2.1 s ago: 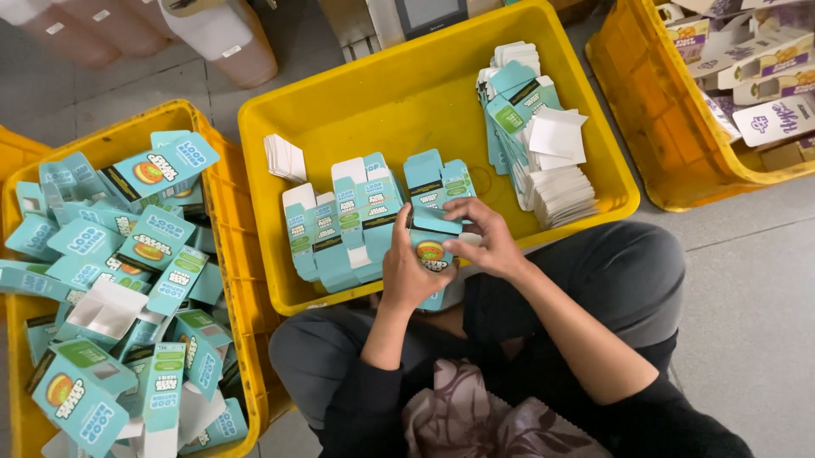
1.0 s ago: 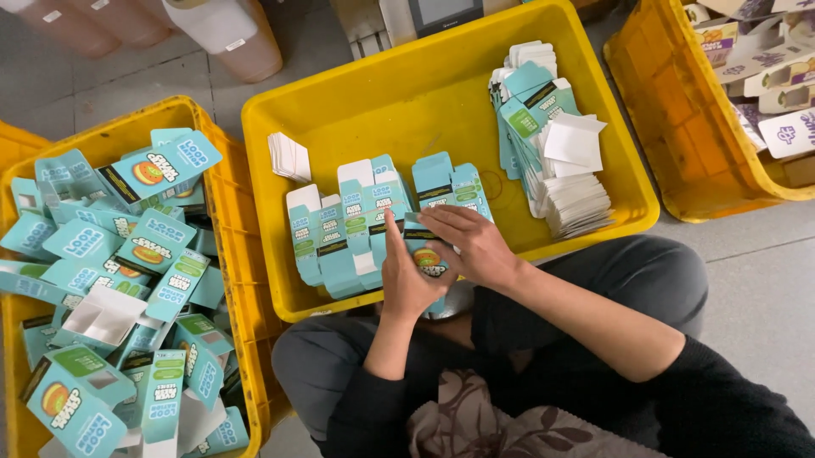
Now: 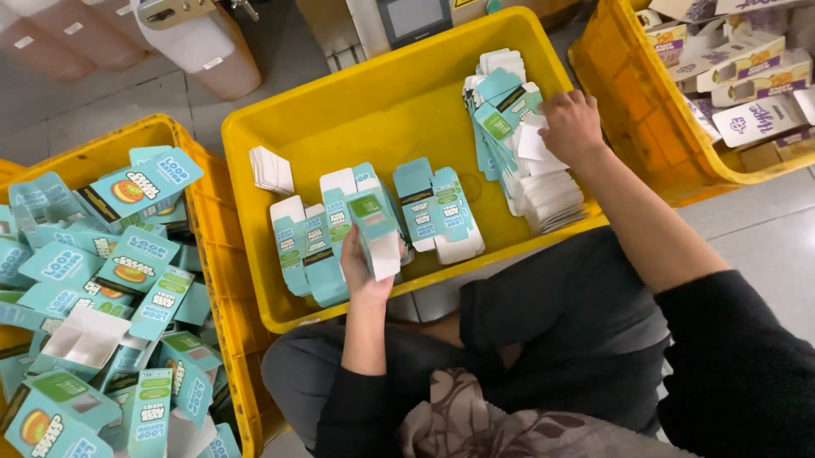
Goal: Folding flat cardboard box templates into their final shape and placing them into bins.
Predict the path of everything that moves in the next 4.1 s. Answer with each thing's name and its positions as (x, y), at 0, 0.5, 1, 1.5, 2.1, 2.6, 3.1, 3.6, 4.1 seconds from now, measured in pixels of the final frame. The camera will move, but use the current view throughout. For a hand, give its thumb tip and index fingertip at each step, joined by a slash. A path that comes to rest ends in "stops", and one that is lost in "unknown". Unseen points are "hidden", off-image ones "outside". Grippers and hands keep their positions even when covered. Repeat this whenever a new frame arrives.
teal cream cracker carton: (374, 233) (351, 240) (361, 244) (385, 233) (390, 228) (386, 231) (388, 231) (392, 229) (321, 251)
white cardboard insert: (540, 144) (480, 148) (434, 214) (442, 169) (390, 224) hidden hidden hidden hidden
left hand: (350, 224)/(367, 215) (328, 233)/(354, 225) (334, 238)/(360, 227) (357, 223)/(381, 223) (366, 228)/(384, 224) (361, 224)/(383, 222) (360, 220)/(385, 221) (367, 216)/(387, 222) (276, 254)/(269, 259)
right hand: (537, 133)/(538, 112) (495, 143)/(491, 130) (447, 218)/(451, 211) (457, 187)/(439, 162) (414, 240)/(398, 239) (390, 245)/(391, 253) (394, 251)/(392, 255) (399, 242)/(390, 240) (456, 237)/(441, 227)

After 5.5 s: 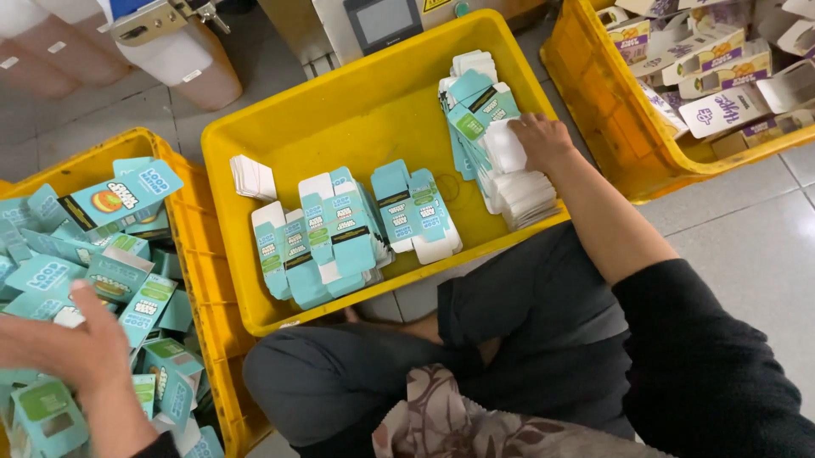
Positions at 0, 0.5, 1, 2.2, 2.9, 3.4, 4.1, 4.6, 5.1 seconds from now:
teal cream cracker carton: (414, 210) (414, 210) (409, 203) (400, 198) (381, 234) (390, 226) (394, 254) (390, 244) (398, 239)
white cardboard insert: (507, 145) (489, 130) (504, 131) stops
left hand: (72, 281)/outside (362, 222)/(338, 200) (387, 227)/(377, 214) (386, 229)/(377, 215) (387, 235)/(388, 223) (402, 221)/(355, 202) (392, 240)/(383, 221) (404, 236)/(362, 205) (431, 256)/(372, 203)
right hand: (530, 162)/(511, 124) (498, 153)/(505, 118) (425, 213)/(439, 190) (416, 228)/(440, 191) (425, 212)/(417, 194) (404, 218)/(399, 178) (407, 216)/(406, 224) (405, 215)/(416, 174) (412, 209)/(405, 199)

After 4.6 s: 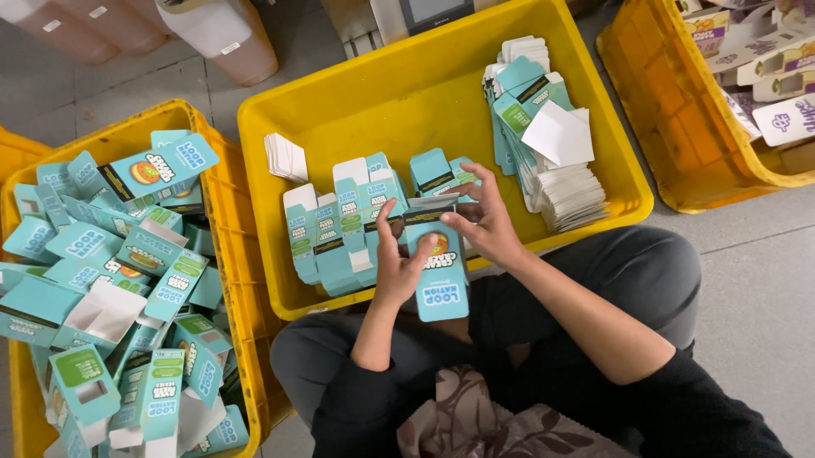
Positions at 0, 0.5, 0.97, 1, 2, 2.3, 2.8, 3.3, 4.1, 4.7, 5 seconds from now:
teal cream cracker carton: (437, 254) (441, 247) (437, 250) (437, 251) (443, 256) (396, 224) (359, 230) (394, 209) (405, 221) (400, 222) (397, 220)
white cardboard insert: (558, 134) (558, 134) (558, 134) (558, 134) (558, 134) (558, 134) (547, 127) (454, 177) (403, 215) hidden hidden
left hand: (444, 240)/(401, 202) (468, 260)/(410, 201) (463, 262)/(403, 199) (463, 262)/(402, 199) (467, 272)/(410, 199) (390, 207)/(362, 195) (336, 222)/(362, 215) (366, 210)/(387, 213) (383, 208)/(404, 214) (378, 209)/(398, 213) (376, 211)/(396, 214)
right hand: (444, 216)/(460, 173) (451, 209)/(444, 198) (445, 212)/(433, 205) (446, 212)/(432, 206) (441, 241)/(422, 215) (506, 163)/(519, 116) (540, 151)/(568, 108) (471, 183)/(459, 168) (415, 224)/(416, 233) (403, 228)/(403, 238) (402, 230)/(397, 240)

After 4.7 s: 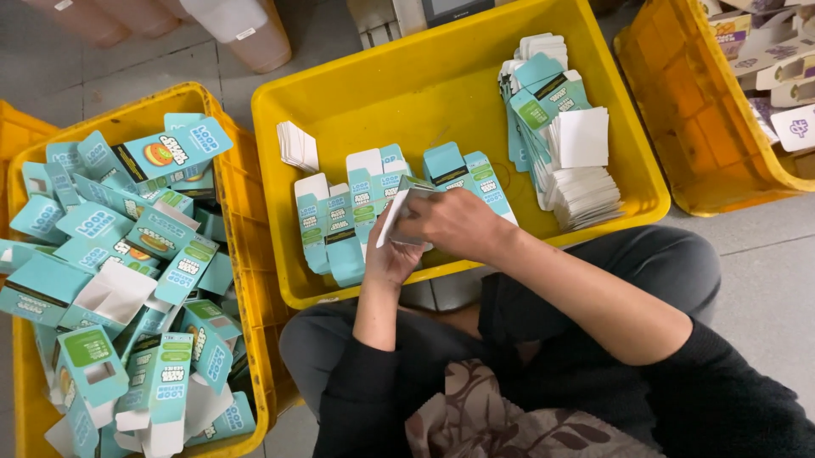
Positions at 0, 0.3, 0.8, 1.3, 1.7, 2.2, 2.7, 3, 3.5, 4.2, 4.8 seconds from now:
teal cream cracker carton: (406, 214) (404, 212) (401, 213) (407, 209) (406, 208) (413, 195) (428, 205) (429, 213) (346, 239) outside (121, 135)
left hand: (385, 200)/(404, 205) (382, 201)/(403, 205) (376, 201)/(397, 203) (380, 200)/(401, 202) (383, 198)/(401, 201) (376, 201)/(404, 197) (440, 227)/(407, 196) (445, 226)/(412, 200) (363, 253)/(314, 224) outside (82, 187)/(52, 160)
right hand: (414, 219)/(414, 229) (412, 221)/(407, 231) (420, 226)/(404, 209) (416, 252)/(406, 208) (420, 238)/(408, 217) (413, 225)/(410, 201) (421, 249)/(416, 209) (403, 277)/(423, 216) (508, 232)/(503, 210) (493, 239)/(491, 216) (497, 238)/(491, 218)

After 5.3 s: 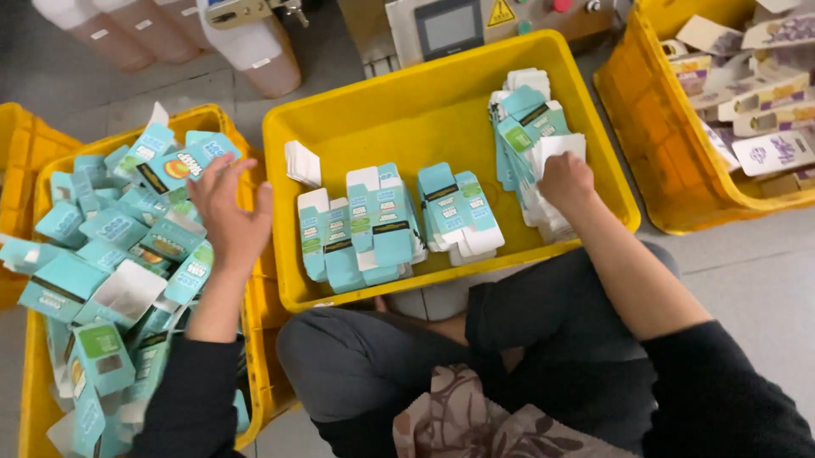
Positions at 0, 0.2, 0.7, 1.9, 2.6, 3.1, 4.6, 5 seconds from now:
teal cream cracker carton: (457, 210) (457, 210) (452, 211) (421, 252) (432, 237) (445, 257) stops
left hand: (272, 190)/(258, 167) (368, 211)/(365, 195) (416, 233)/(416, 224) (426, 222)/(403, 221) (445, 244)/(397, 210) (433, 242)/(424, 222) (469, 283)/(430, 219) (466, 281)/(425, 218)
right hand: (543, 185)/(553, 175) (543, 172)/(568, 154) (464, 229)/(489, 201) (433, 275)/(435, 220) (453, 239)/(457, 196) (456, 243)/(448, 214) (463, 224)/(452, 219) (449, 240)/(445, 218)

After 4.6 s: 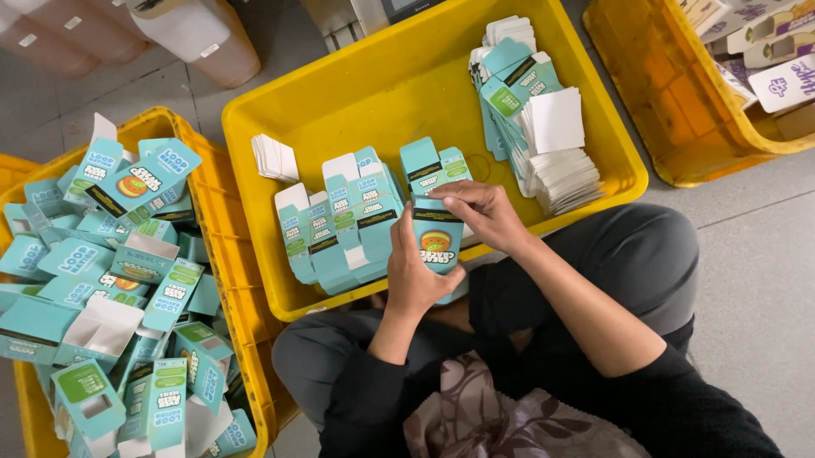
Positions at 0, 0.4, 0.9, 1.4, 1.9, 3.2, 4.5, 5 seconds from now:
teal cream cracker carton: (437, 239) (432, 241) (434, 244) (393, 217) (354, 221) (347, 228) (358, 224) (369, 216)
white cardboard insert: (555, 120) (555, 120) (555, 120) (555, 120) (541, 122) (457, 200) (445, 185) (418, 176)
left hand: (458, 263)/(408, 199) (455, 261)/(403, 199) (459, 265)/(406, 198) (410, 233)/(357, 193) (322, 213)/(363, 192) (318, 217)/(351, 204) (330, 210)/(368, 205) (341, 205)/(367, 208)
right hand: (444, 200)/(431, 196) (431, 220)/(423, 197) (432, 222)/(420, 203) (479, 168)/(474, 130) (552, 130)/(548, 96) (468, 191)/(466, 196) (460, 195)/(448, 174) (436, 190)/(413, 155)

